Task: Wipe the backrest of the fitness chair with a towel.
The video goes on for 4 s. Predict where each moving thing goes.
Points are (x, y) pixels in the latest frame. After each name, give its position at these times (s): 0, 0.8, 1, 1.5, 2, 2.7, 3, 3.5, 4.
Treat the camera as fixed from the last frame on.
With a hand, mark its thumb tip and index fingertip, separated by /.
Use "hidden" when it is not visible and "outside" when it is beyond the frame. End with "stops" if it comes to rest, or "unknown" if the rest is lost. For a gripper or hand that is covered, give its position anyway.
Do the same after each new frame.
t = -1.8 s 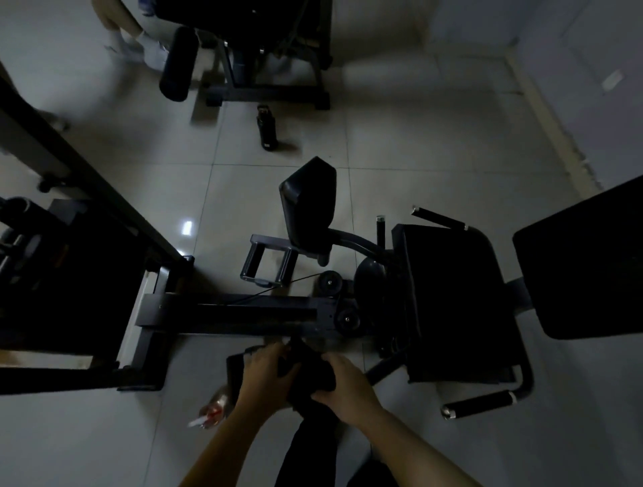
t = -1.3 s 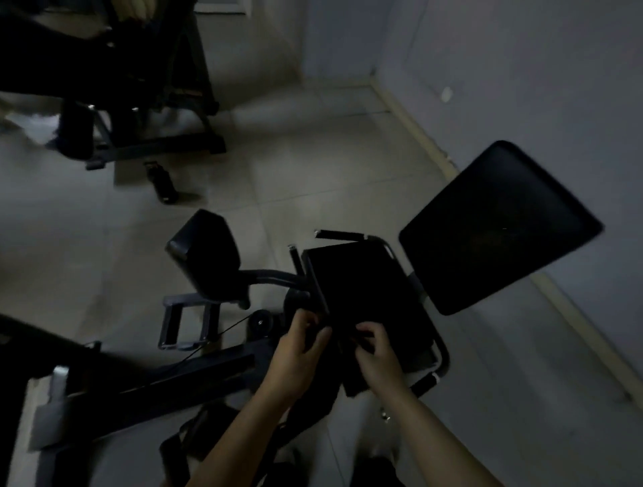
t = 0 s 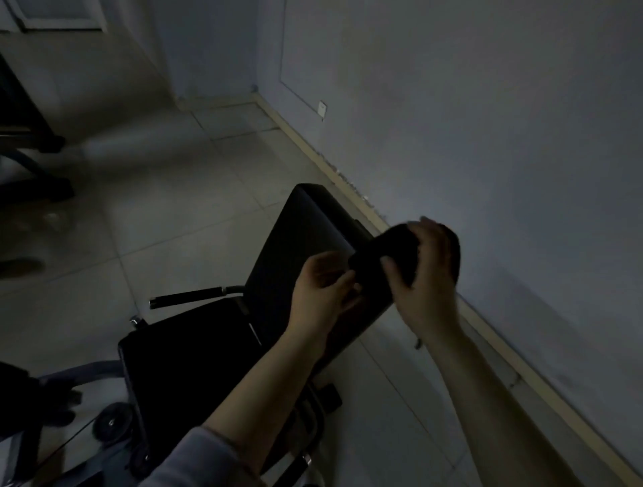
dark towel: (397, 256) (332, 208) (352, 219) (358, 224) (306, 195) (313, 193) (270, 256) (271, 249) (260, 277)
left hand: (351, 274)/(342, 255) (300, 235)/(294, 210) (296, 240)/(298, 203) (290, 245)/(295, 210) (290, 249)/(292, 215) (238, 297)/(231, 291) (205, 372)/(164, 339) (201, 394)/(167, 352) (198, 393)/(170, 353)
right hand: (386, 258)/(404, 229) (342, 220)/(327, 205) (365, 233)/(348, 221) (353, 235)/(338, 224) (301, 205)/(291, 185) (279, 208)/(293, 215) (249, 278)/(251, 277) (253, 267)/(256, 259) (242, 298)/(240, 282)

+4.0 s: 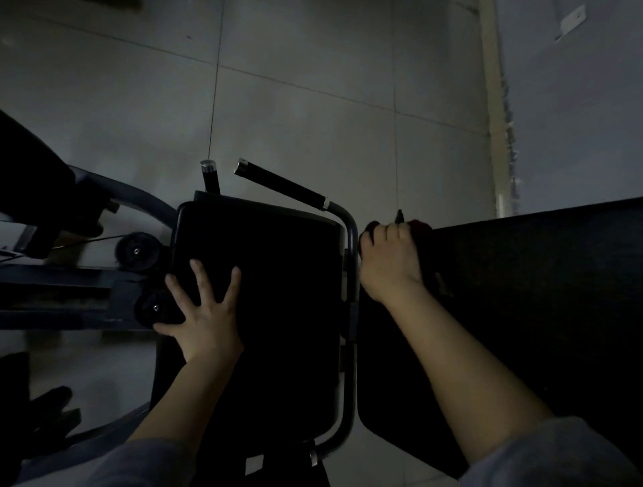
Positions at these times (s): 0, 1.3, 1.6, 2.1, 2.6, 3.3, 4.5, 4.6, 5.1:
dark towel: (412, 246) (362, 339) (368, 396) (383, 412) (387, 414) (572, 406) (377, 364) (371, 318) (367, 363)
left hand: (245, 336)/(237, 264) (246, 348)/(229, 276) (233, 429)/(203, 345) (230, 430)/(206, 343) (223, 432)/(204, 349) (407, 425)/(407, 421) (219, 399)/(221, 322) (221, 398)/(217, 321) (225, 400)/(221, 323)
right hand: (366, 254)/(372, 227) (345, 369)/(348, 335) (358, 434)/(337, 391) (389, 464)/(357, 425) (408, 472)/(367, 440) (533, 439)/(550, 358) (358, 398)/(368, 356) (353, 344)/(361, 301) (339, 399)/(339, 352)

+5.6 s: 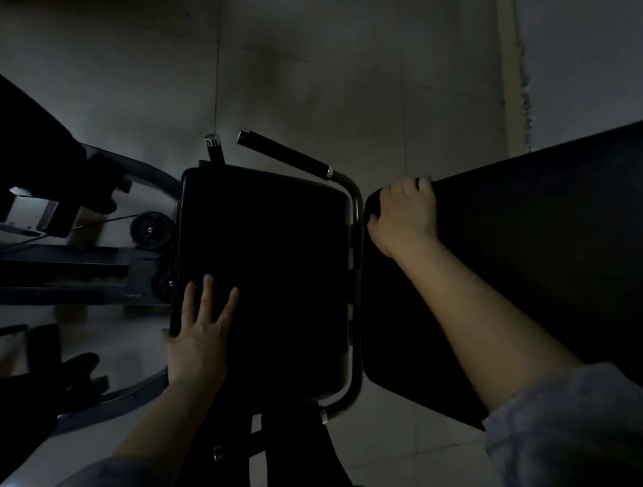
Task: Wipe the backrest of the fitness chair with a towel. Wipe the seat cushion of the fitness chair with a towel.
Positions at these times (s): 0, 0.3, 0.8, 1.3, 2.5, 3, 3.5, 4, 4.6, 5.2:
dark towel: (402, 206) (408, 197) outside outside (553, 428) outside outside (451, 389) (471, 379) (462, 388)
left hand: (230, 353)/(225, 282) (234, 347)/(228, 282) (389, 282)/(371, 217) outside outside outside outside outside outside outside
right hand: (373, 208)/(398, 187) (367, 199)/(386, 199) outside outside (576, 425)/(572, 400) outside outside (478, 358)/(442, 343) (495, 372)/(467, 346) (464, 377)/(463, 365)

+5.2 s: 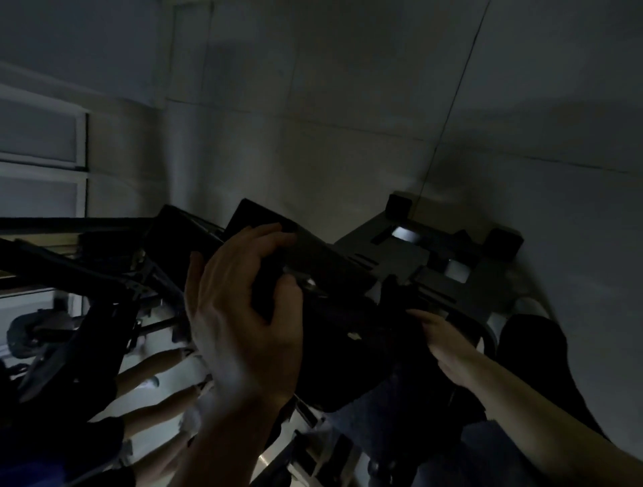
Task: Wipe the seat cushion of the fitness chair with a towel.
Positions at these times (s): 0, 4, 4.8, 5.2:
dark towel: (407, 326) (231, 245) (191, 268) (190, 322)
left hand: (285, 275)/(297, 237) (150, 201)/(157, 186) (233, 338)/(215, 317) (152, 319)/(165, 332)
right hand: (400, 320)/(383, 320) (218, 235)/(215, 224) (173, 301)/(146, 270) (179, 317)/(182, 275)

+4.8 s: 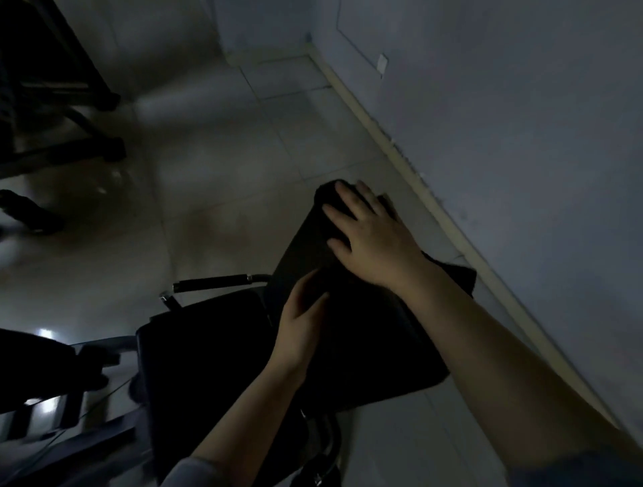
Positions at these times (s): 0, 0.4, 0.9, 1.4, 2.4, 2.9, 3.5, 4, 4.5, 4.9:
dark towel: (372, 236) (365, 264) (341, 315) (333, 309) (292, 287) (284, 278) (276, 238) (303, 364) (318, 367) (320, 403)
left hand: (329, 291)/(329, 268) (344, 236)/(338, 249) (317, 327)/(310, 272) (298, 296)/(289, 278) (329, 276)/(299, 243) (292, 278)/(291, 274) (336, 272)/(313, 231) (344, 373)/(299, 331) (368, 390)/(317, 334) (357, 415)/(315, 361)
right hand: (329, 233)/(324, 198) (370, 256)/(385, 239) (376, 257)/(353, 214) (360, 228)/(384, 235) (381, 250)/(402, 230) (324, 206)/(348, 181) (324, 200)/(342, 175) (339, 230)/(356, 187) (432, 311)/(422, 284) (440, 319)/(423, 287)

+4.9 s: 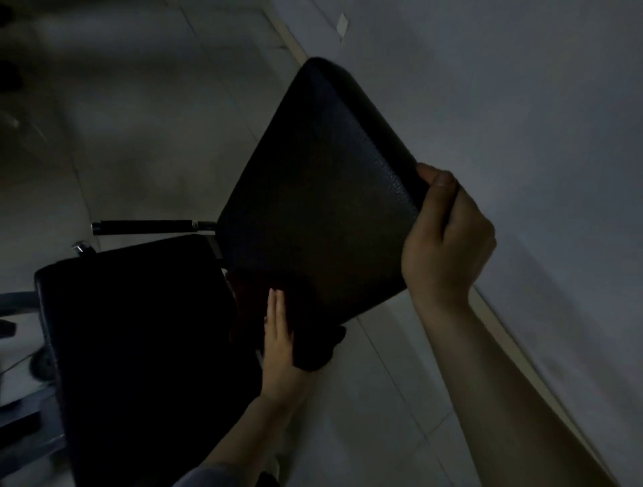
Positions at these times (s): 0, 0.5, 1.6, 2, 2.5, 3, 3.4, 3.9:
dark towel: (291, 321) (288, 329) (159, 421) (150, 313) (122, 249) (93, 248) (201, 231) (198, 242)
left hand: (337, 328)/(284, 279) (309, 342)/(276, 301) (141, 435)/(149, 409) (23, 318)/(40, 324) (33, 303)/(43, 305) (28, 294)/(46, 305) (36, 302)/(43, 305) (35, 301)/(45, 308)
right hand: (452, 176)/(424, 159) (421, 273)/(463, 240) (172, 422)/(171, 387) (122, 316)/(139, 288) (89, 244)/(106, 249) (49, 248)/(80, 255) (186, 229)/(197, 234) (195, 241)/(215, 242)

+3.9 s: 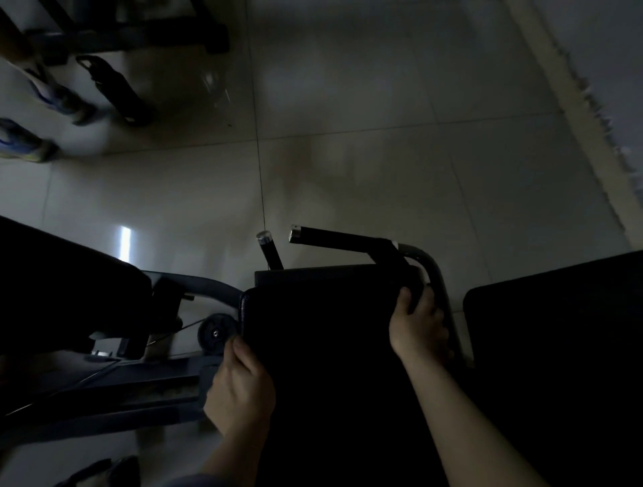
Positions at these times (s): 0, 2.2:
dark towel: (407, 286) outside
left hand: (238, 338)/(238, 334) (234, 426)/(258, 430)
right hand: (410, 289)/(426, 288) outside

